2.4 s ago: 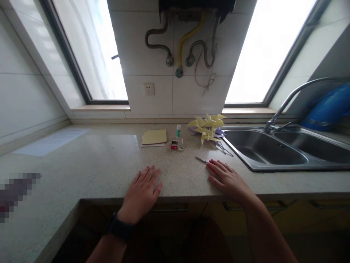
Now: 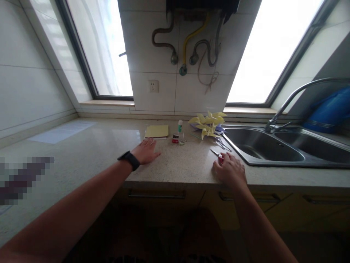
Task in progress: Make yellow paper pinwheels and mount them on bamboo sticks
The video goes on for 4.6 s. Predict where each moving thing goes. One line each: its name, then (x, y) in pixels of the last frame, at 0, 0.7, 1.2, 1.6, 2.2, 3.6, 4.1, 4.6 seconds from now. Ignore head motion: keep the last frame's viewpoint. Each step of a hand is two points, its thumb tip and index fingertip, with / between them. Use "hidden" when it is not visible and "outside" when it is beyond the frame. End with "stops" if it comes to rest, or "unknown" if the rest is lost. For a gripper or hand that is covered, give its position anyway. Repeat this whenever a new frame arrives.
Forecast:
yellow square paper sheet: (157, 131) (157, 132) (157, 133) (156, 132) (158, 155) (155, 162) stops
right hand: (217, 161)/(222, 154) (217, 161)/(220, 156) (218, 161)/(220, 158) (218, 161)/(219, 159) (218, 161)/(218, 159) (165, 203)/(159, 182) (166, 204)/(159, 182) (167, 205)/(160, 184)

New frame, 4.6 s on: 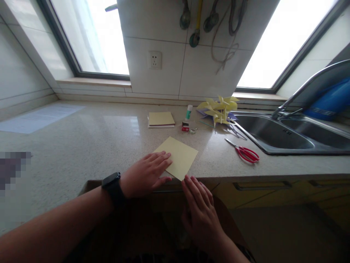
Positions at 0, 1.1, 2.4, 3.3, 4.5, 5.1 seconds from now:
left hand: (171, 180)/(174, 163) (171, 185)/(180, 169) (171, 185)/(180, 169) (170, 184)/(179, 167) (170, 184)/(177, 164) (169, 183)/(177, 164)
right hand: (190, 205)/(183, 183) (190, 202)/(183, 182) (185, 196)/(182, 176) (184, 194)/(180, 178) (183, 189)/(180, 171) (185, 193)/(180, 177)

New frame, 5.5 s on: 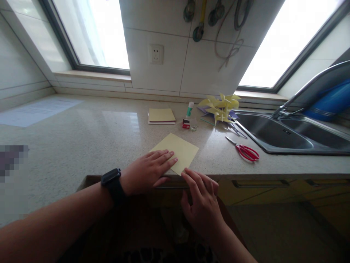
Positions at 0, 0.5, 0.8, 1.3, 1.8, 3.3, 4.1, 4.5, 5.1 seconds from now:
right hand: (186, 190)/(182, 175) (185, 189)/(181, 174) (185, 188)/(180, 172) (183, 185)/(180, 167) (183, 187)/(179, 169) (183, 186)/(181, 173) (184, 184)/(180, 168) (184, 184)/(180, 172) (186, 185)/(181, 176)

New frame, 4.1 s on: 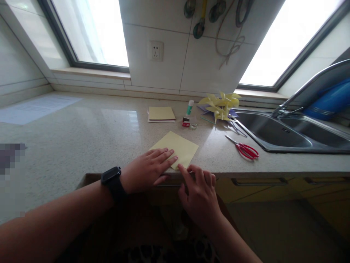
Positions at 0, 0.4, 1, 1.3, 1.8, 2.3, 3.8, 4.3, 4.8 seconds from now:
right hand: (184, 182)/(180, 166) (184, 182)/(180, 170) (186, 183)/(181, 174) (187, 183)/(180, 173) (187, 182)/(180, 171) (185, 182)/(180, 170) (184, 182)/(181, 172) (183, 182)/(180, 169) (183, 181)/(179, 167)

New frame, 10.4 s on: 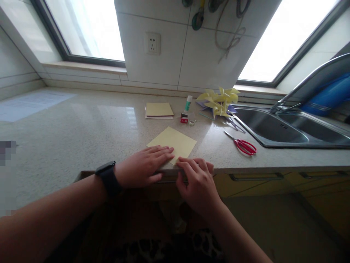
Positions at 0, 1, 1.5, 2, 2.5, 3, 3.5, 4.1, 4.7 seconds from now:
right hand: (180, 173)/(177, 166) (180, 172)/(175, 156) (178, 173)/(175, 154) (178, 174)/(174, 153) (175, 176)/(173, 159) (177, 177)/(174, 162) (178, 182)/(175, 167) (178, 181)/(174, 164) (176, 180)/(175, 157)

